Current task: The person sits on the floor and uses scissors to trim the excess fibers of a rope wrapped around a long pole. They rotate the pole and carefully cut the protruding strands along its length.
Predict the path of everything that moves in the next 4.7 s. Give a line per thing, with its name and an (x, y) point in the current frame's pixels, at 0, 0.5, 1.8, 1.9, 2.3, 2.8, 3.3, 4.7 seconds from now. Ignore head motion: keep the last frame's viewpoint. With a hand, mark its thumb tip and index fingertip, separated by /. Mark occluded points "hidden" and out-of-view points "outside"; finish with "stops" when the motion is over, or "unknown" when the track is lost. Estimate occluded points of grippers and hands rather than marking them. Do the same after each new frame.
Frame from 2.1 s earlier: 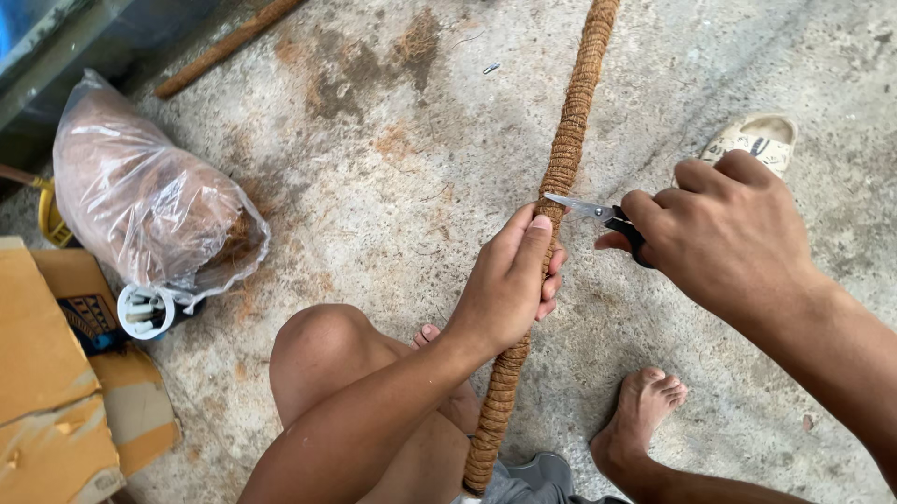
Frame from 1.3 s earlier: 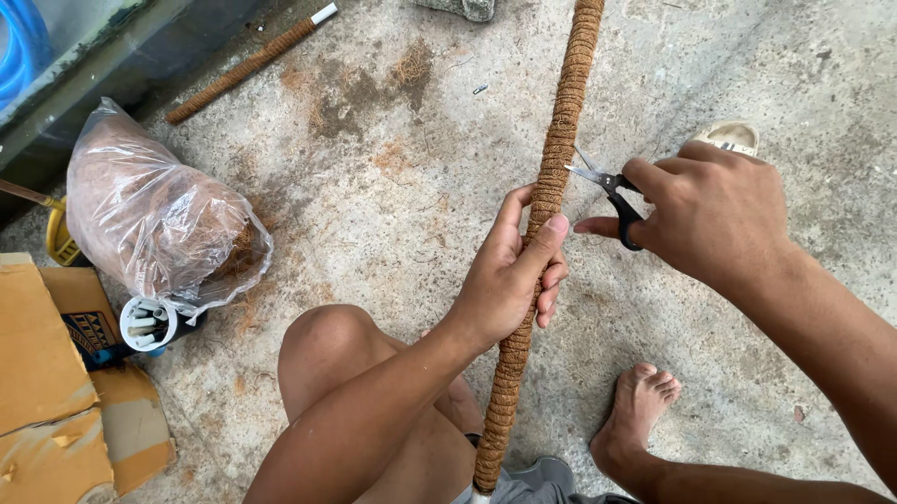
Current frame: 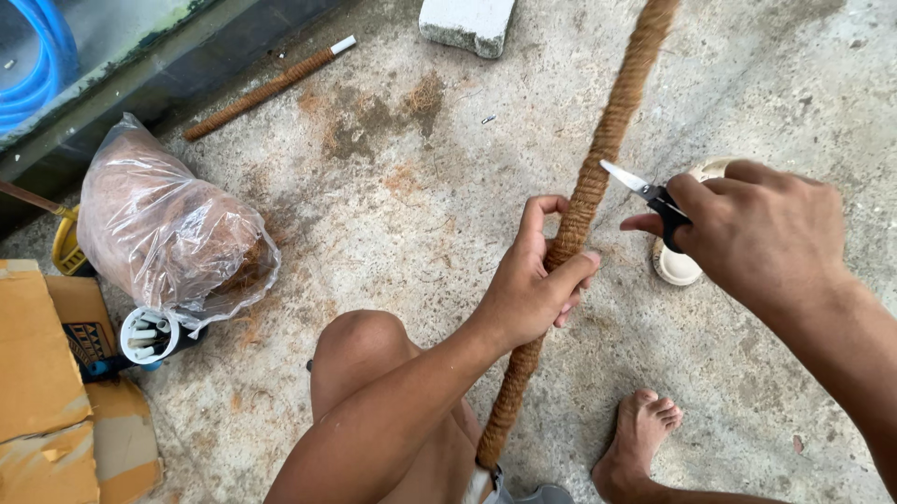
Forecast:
long coir rope-wrapped pole: (577, 221) (598, 219) (600, 215) (604, 214) (603, 215) (600, 220) (603, 225) (596, 237)
black-handled scissors: (655, 196) (663, 198) (675, 197) (671, 203) (675, 204) (665, 205) (670, 218) (678, 208)
left hand: (598, 255)/(576, 214) (603, 237)/(609, 237) (612, 240)/(586, 217) (608, 248)/(583, 222) (610, 244)/(599, 240) (607, 245)/(596, 233) (613, 252)/(587, 230) (608, 260)/(583, 222)
right hand: (646, 230)/(700, 212) (658, 256)/(715, 205) (679, 242)/(741, 231) (665, 252)/(727, 215) (700, 246)/(728, 217) (662, 257)/(708, 215) (669, 277)/(712, 224) (681, 262)/(711, 215)

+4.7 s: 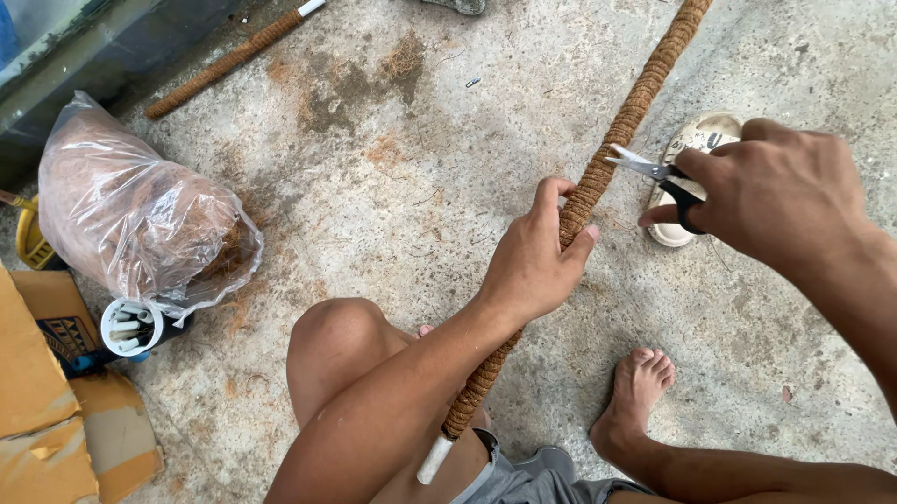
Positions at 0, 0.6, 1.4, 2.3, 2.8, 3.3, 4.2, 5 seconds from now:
long coir rope-wrapped pole: (580, 207) (586, 211) (584, 209) (592, 207) (587, 226) (583, 231) (578, 236) (574, 244)
black-handled scissors: (663, 174) (659, 181) (649, 186) (650, 182) (650, 197) (646, 202) (634, 218) (617, 225)
left hand: (594, 231)/(567, 193) (607, 228)/(588, 208) (595, 233)/(574, 199) (598, 240)/(578, 210) (610, 230)/(604, 228) (600, 224)/(613, 224) (587, 220)/(607, 229) (589, 230)/(599, 241)
right hand: (667, 229)/(696, 180) (667, 233)/(698, 182) (657, 227)/(713, 200) (653, 221)/(710, 196) (652, 241)/(685, 212) (652, 258)/(688, 209) (636, 261)/(662, 219) (644, 259)/(668, 217)

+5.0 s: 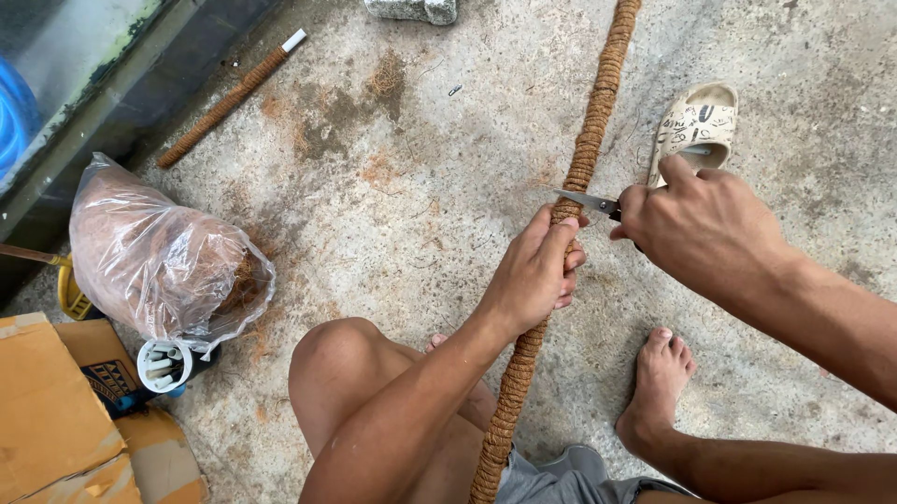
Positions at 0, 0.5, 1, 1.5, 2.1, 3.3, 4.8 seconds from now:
long coir rope-wrapped pole: (561, 235) (562, 219) (479, 149) (443, 174) (453, 209) (460, 243) (499, 283)
black-handled scissors: (608, 207) (659, 189) (638, 191) (605, 233) (594, 239) (641, 247) (637, 265)
left hand: (571, 220)/(587, 229) (562, 191)/(592, 178) (514, 145)/(524, 160) (466, 131)/(468, 162) (489, 165)/(494, 199) (508, 196)/(502, 242) (555, 285)/(524, 290)
right hand: (641, 239)/(661, 192) (625, 236)/(682, 214) (605, 227)/(649, 217) (586, 268)/(643, 271) (568, 274)/(627, 270) (617, 294)/(685, 281) (621, 301)/(682, 293)

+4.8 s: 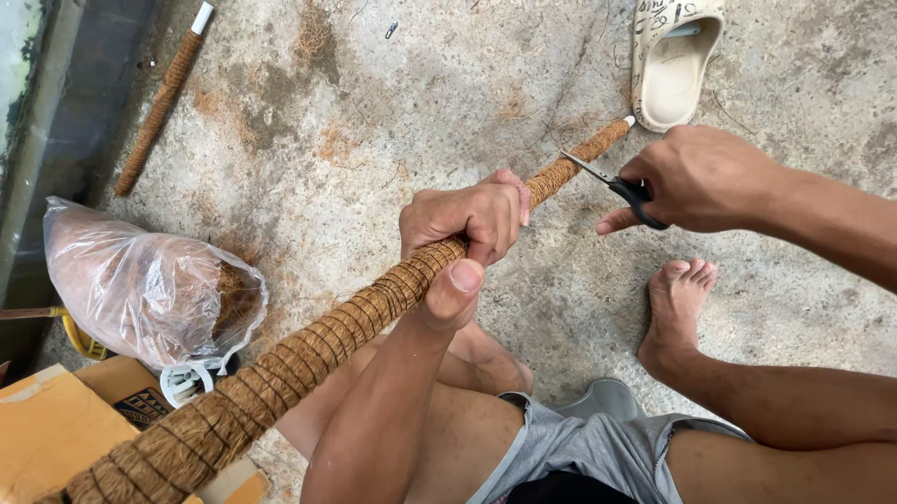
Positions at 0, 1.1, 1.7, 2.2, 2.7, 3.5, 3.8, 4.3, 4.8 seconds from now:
long coir rope-wrapped pole: (421, 272) (437, 269) (453, 271) (458, 282) (470, 286) (471, 287) (421, 250) (388, 129) (491, 76)
black-handled scissors: (619, 188) (629, 183) (626, 196) (645, 182) (646, 185) (642, 194) (637, 175) (676, 94) (682, 102)
left hand: (471, 269)/(464, 265) (482, 282)/(471, 267) (509, 289)/(481, 271) (524, 300)/(491, 276) (544, 306)/(500, 283) (546, 306)/(497, 288) (499, 218)/(489, 224) (550, 125)/(542, 111) (570, 130)/(545, 123)
right hand: (606, 233)/(676, 209) (617, 235)/(678, 212) (631, 255)/(702, 213) (648, 246)/(721, 207) (656, 251)/(704, 205) (644, 256)/(712, 220) (635, 232)/(701, 207) (643, 151)/(704, 147) (649, 161)/(721, 149)

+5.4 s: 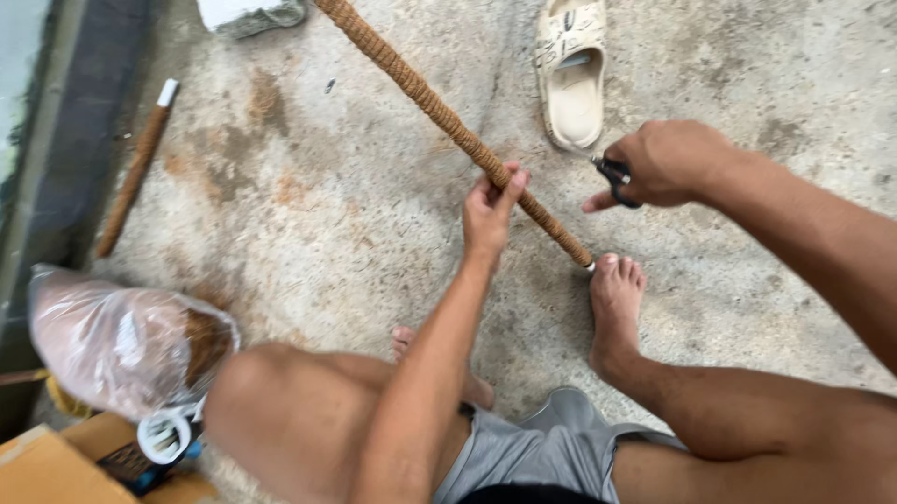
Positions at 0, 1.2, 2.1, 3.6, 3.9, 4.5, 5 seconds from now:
long coir rope-wrapped pole: (448, 123) (359, 144) outside (493, 364) (488, 367) (483, 380) (473, 366)
black-handled scissors: (611, 174) (519, 168) (554, 307) (527, 312) (523, 315) (520, 314) (489, 311)
left hand: (521, 178)/(515, 169) (409, 215)/(413, 181) outside/(397, 488) (481, 363)/(504, 346) (487, 367)/(495, 352) (485, 373)/(492, 363) (474, 358)/(471, 339)
right hand: (590, 213)/(644, 192) (507, 195)/(528, 166) (535, 348)/(566, 285) (538, 325)/(537, 307) (544, 321)/(536, 309) (536, 325)/(534, 310) (504, 322)/(498, 310)

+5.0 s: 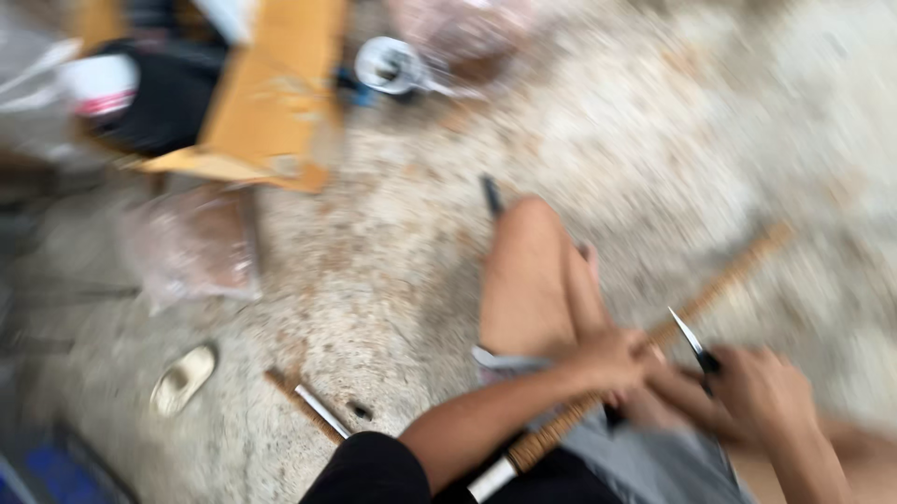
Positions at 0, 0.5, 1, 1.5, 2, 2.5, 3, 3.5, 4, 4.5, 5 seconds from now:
long coir rope-wrapped pole: (638, 357) (736, 324) (737, 268) (755, 249) (784, 249) (746, 276) (743, 279) (704, 267) (701, 316) (707, 329) (707, 334)
black-handled scissors: (699, 351) (819, 312) (791, 254) (808, 250) (826, 246) (793, 272) (809, 275) (791, 329) (800, 328) (781, 330) (805, 341)
left hand: (668, 359)/(656, 343) (726, 368)/(719, 327) (701, 336)/(707, 288) (709, 328)/(714, 285) (722, 335)/(728, 290) (715, 329)/(725, 320) (739, 282)/(740, 278) (689, 275)/(703, 276) (691, 285)/(742, 312) (703, 303)/(746, 339) (704, 305)/(746, 340)
right hand: (701, 373)/(702, 360) (643, 331)/(646, 323) (626, 338)/(631, 333) unknown

